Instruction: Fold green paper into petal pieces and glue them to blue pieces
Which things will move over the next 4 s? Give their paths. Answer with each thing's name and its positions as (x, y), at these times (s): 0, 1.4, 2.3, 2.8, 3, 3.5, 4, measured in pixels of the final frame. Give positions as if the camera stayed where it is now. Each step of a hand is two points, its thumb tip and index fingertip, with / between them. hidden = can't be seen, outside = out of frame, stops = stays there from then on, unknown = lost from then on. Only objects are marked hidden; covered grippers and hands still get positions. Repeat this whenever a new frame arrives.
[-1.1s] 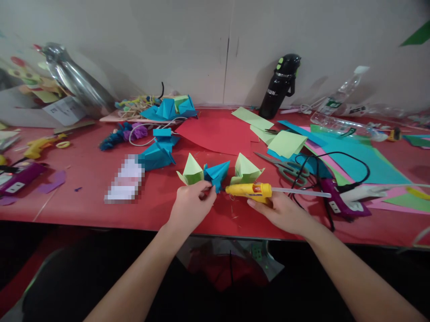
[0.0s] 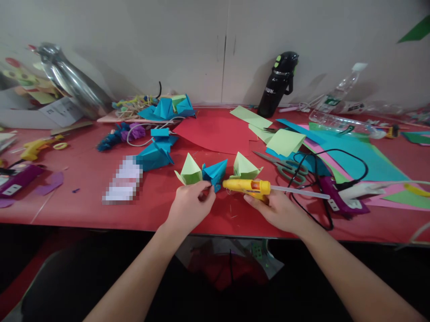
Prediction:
yellow hot glue gun: (255, 188) (276, 162) stops
folded green paper petal: (245, 167) (245, 167) (240, 175) (239, 187) (238, 188) (233, 191) (228, 193)
right hand: (246, 197)/(244, 198) (282, 183)/(291, 179) (240, 176)/(235, 166) (237, 180)/(238, 185) (235, 178)/(237, 179) (227, 180)/(228, 181) (231, 181)/(227, 177)

